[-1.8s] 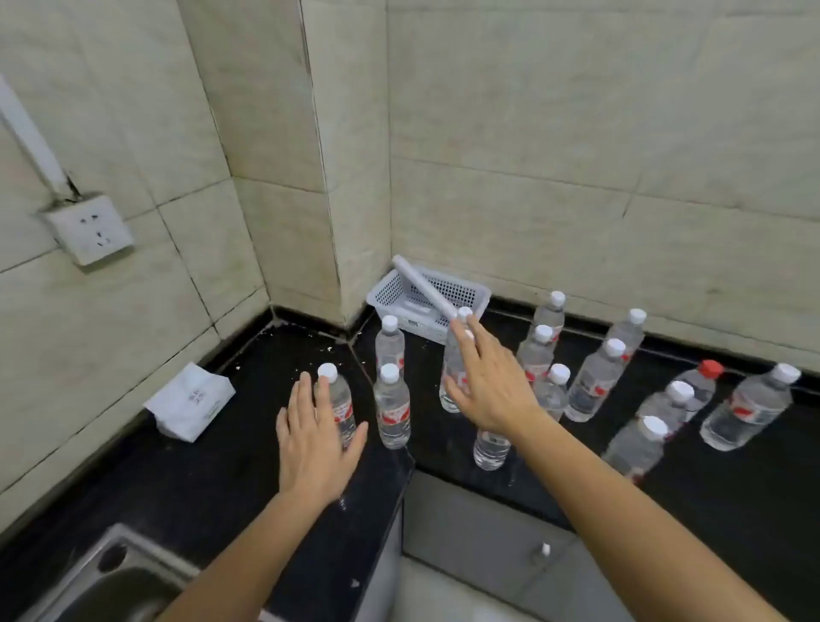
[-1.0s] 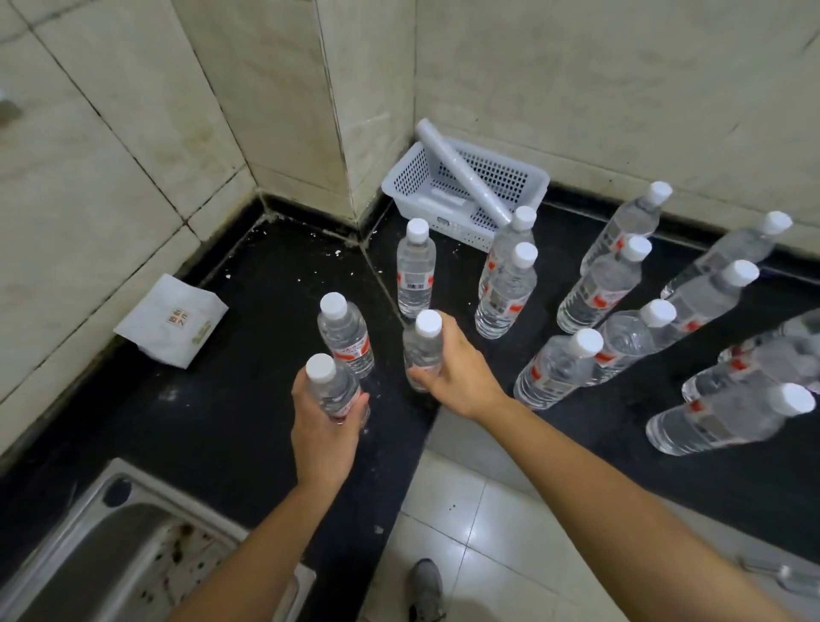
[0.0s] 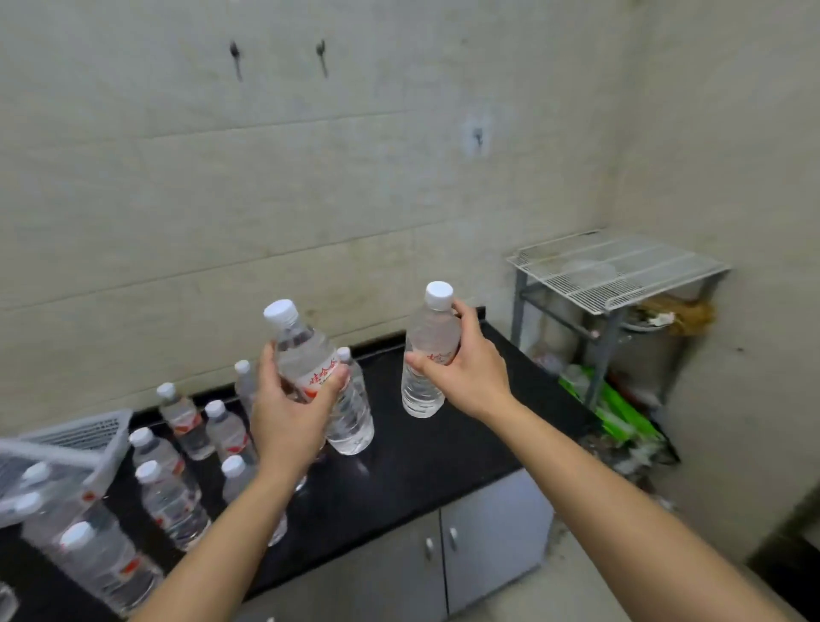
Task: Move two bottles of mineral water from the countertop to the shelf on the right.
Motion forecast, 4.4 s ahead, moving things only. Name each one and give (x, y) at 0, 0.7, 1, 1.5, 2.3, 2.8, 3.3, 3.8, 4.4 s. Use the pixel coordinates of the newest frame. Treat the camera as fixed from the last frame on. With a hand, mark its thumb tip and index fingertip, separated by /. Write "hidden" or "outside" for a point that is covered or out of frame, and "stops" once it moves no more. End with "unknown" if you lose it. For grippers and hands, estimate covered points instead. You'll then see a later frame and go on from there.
white-capped water bottle: (320, 378) (609, 237) (613, 223) (596, 208) (606, 197) stops
white-capped water bottle: (430, 350) (695, 240) (686, 223) (638, 204) (625, 199) stops
left hand: (344, 371)/(285, 337) (632, 237)/(600, 222) (633, 223)/(605, 211) (606, 210)/(585, 199) (616, 201)/(599, 186) (609, 207)/(594, 188) (612, 207)/(592, 191) (610, 170)/(592, 162) (539, 257)/(513, 247)
right hand: (406, 354)/(443, 299) (675, 237)/(706, 212) (670, 221)/(699, 197) (631, 204)/(638, 188) (621, 202)/(625, 191) (620, 198)/(621, 184) (621, 210)/(623, 193) (642, 168)/(644, 157) (557, 233)/(546, 215)

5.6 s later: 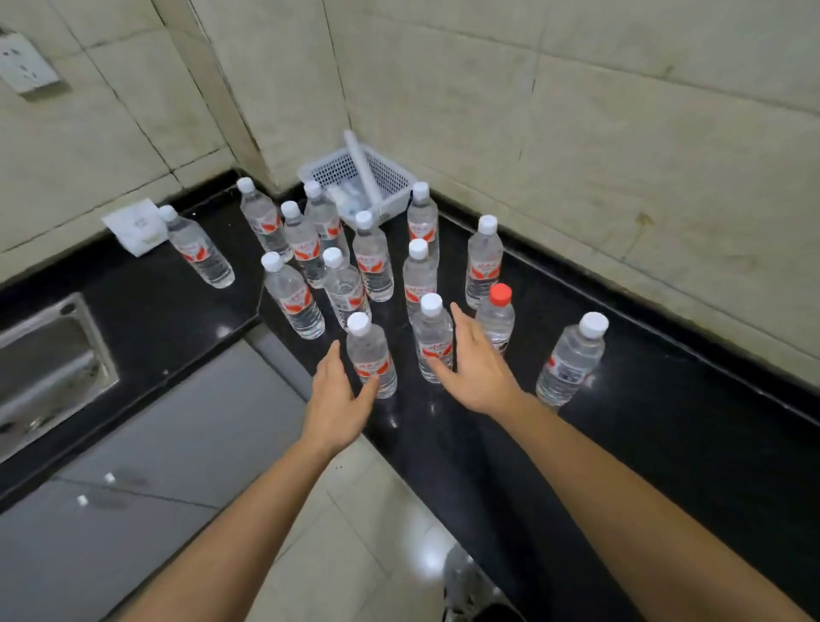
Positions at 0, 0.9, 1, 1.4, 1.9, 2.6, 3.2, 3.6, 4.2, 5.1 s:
white-capped water bottle: (370, 357) (381, 367) (390, 377) (606, 517) hidden hidden hidden hidden hidden hidden
white-capped water bottle: (433, 340) (452, 404) (469, 439) outside hidden hidden hidden hidden hidden hidden
left hand: (379, 374)/(334, 339) (383, 363)/(381, 341) (397, 369)/(395, 350) (648, 538)/(654, 496) unknown
right hand: (431, 358)/(457, 302) (425, 400)/(475, 377) (447, 429)/(499, 411) outside unknown

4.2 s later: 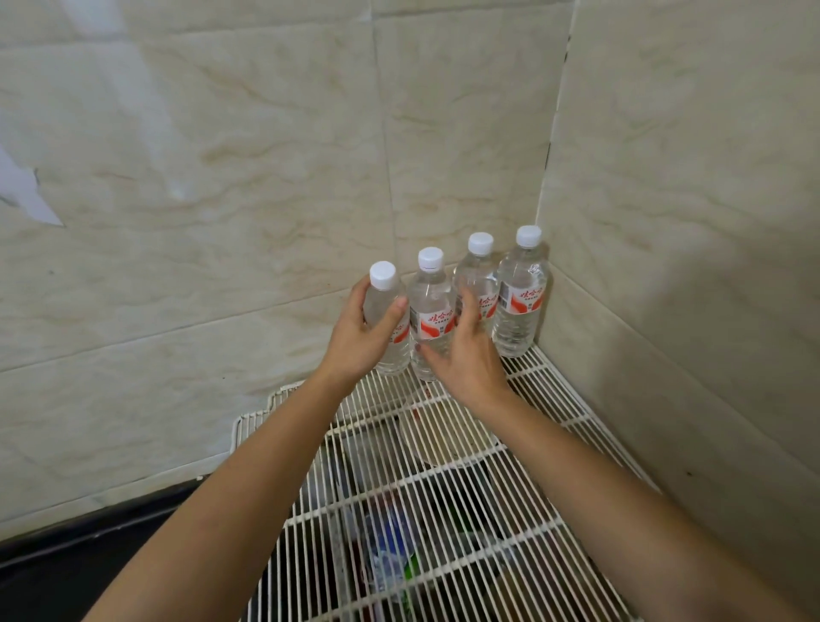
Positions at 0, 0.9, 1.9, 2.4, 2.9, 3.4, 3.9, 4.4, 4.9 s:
left hand: (405, 298)/(384, 276) (384, 307)/(357, 300) outside unknown
right hand: (419, 346)/(461, 284) (436, 360)/(458, 318) outside outside outside outside outside outside outside

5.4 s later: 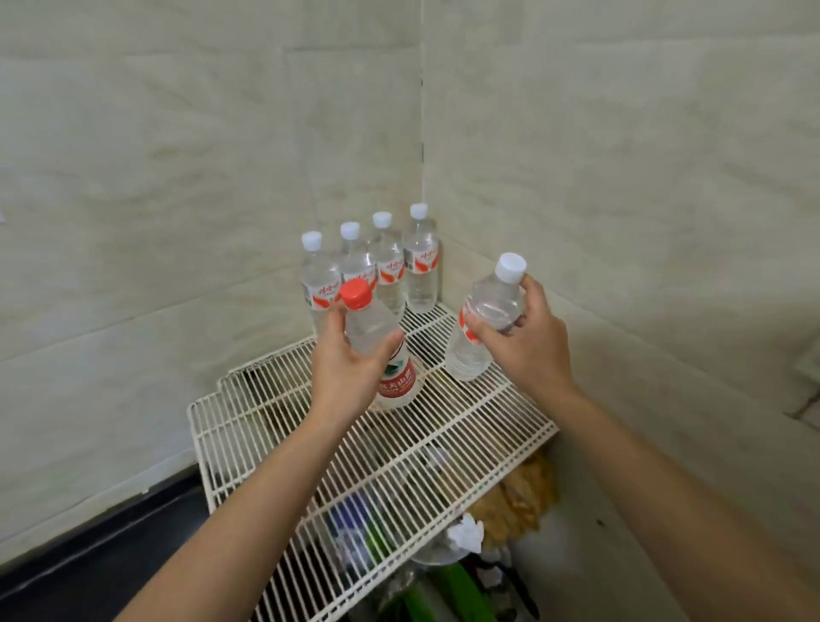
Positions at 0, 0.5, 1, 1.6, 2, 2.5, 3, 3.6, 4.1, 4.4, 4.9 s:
red-capped water bottle: (379, 344) (409, 286) stops
white-capped water bottle: (486, 318) (458, 269) (444, 275) (449, 268) stops
left hand: (403, 334)/(369, 297) (435, 266)/(398, 247) (429, 259)/(405, 243) (402, 289)/(365, 267) (263, 504)/(201, 483) unknown
right hand: (464, 315)/(504, 275) (443, 268)/(464, 231) (442, 312)/(448, 271) (464, 279)/(473, 240) (338, 423)/(331, 366) outside unknown

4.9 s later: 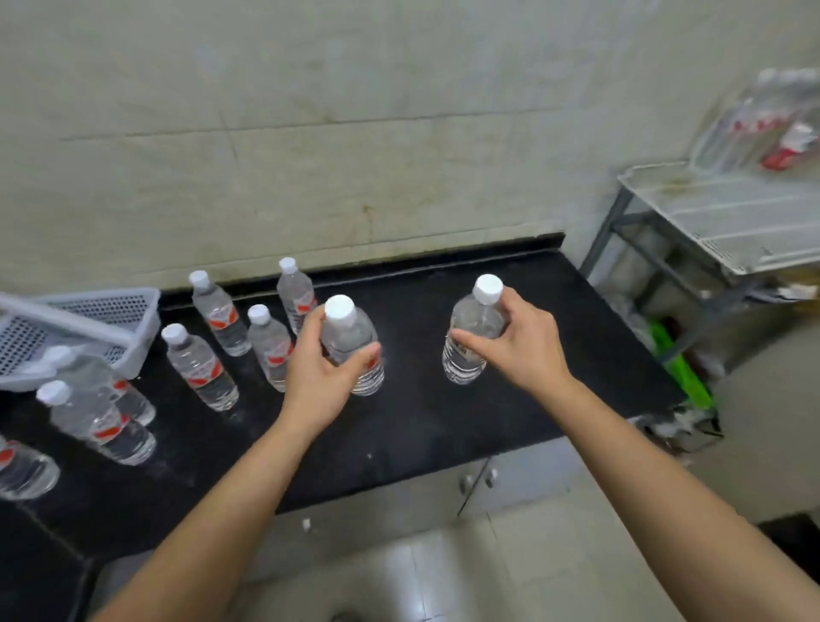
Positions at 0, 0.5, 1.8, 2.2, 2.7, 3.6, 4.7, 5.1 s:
white-capped water bottle: (352, 346) (715, 346) outside (784, 130) (769, 128) (753, 133) stops
white-capped water bottle: (473, 330) outside outside outside (801, 125) (807, 116) stops
left hand: (379, 349)/(348, 308) (753, 336)/(742, 276) outside (813, 119)/(787, 94) (776, 138)/(795, 87) (786, 146)/(762, 121) (638, 428)/(572, 431) (397, 391)/(331, 388)
right hand: (454, 334)/(481, 301) outside outside outside (784, 138)/(819, 94) (816, 139)/outside (596, 360)/(560, 311) (411, 339)/(383, 296)

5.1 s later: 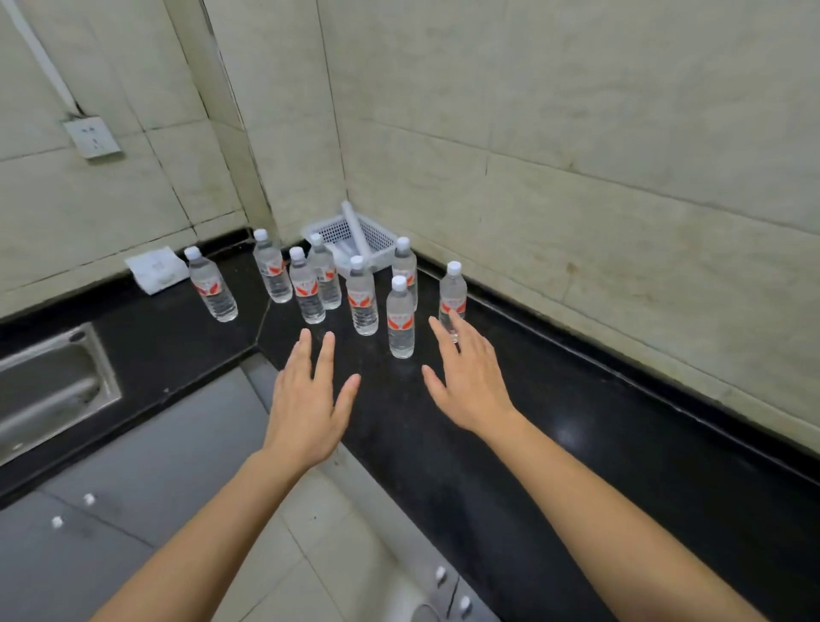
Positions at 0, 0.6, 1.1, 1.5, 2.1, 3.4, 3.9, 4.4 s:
white-capped water bottle: (361, 296) (361, 296) (368, 291) (360, 297) (410, 310) hidden hidden hidden
white-capped water bottle: (401, 318) (401, 318) (399, 316) (403, 326) (480, 414) hidden hidden hidden
left hand: (352, 373)/(322, 330) (356, 275)/(332, 238) (367, 289)/(365, 261) (363, 295)/(361, 262) (406, 315)/(419, 267) unknown
right hand: (427, 367)/(438, 317) (385, 287)/(404, 248) (385, 315)/(400, 279) (388, 320)/(419, 283) (424, 388)/(507, 382) unknown

